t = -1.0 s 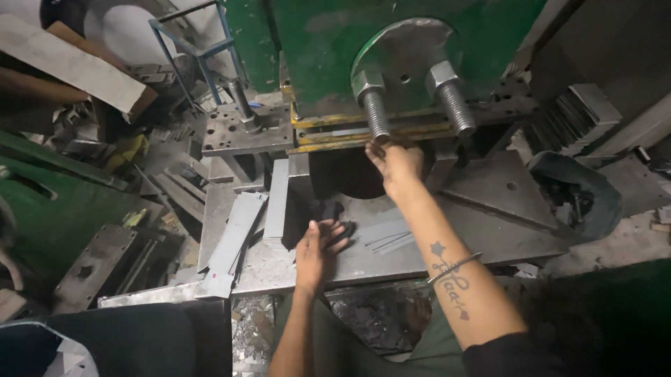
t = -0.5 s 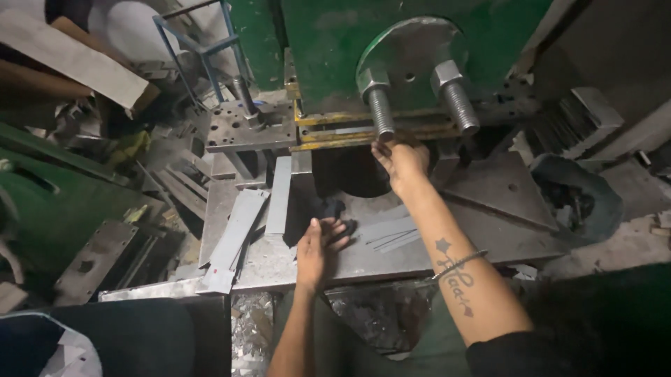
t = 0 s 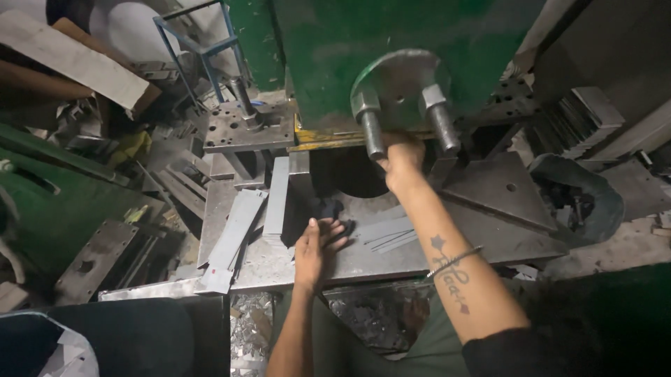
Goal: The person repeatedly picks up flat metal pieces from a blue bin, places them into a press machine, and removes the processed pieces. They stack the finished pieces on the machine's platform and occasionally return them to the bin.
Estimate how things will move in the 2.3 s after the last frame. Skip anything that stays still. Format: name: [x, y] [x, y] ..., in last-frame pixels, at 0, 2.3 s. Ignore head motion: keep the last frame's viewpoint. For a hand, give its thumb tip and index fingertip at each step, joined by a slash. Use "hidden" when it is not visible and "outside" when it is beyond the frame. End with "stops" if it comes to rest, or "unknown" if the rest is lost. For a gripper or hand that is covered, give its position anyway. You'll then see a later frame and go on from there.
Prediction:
blue plastic bin: [89, 343] outside
left hand: [309, 219]/[332, 221] [29, 330]/[17, 341]
right hand: [381, 135]/[392, 129] [399, 230]/[404, 239]

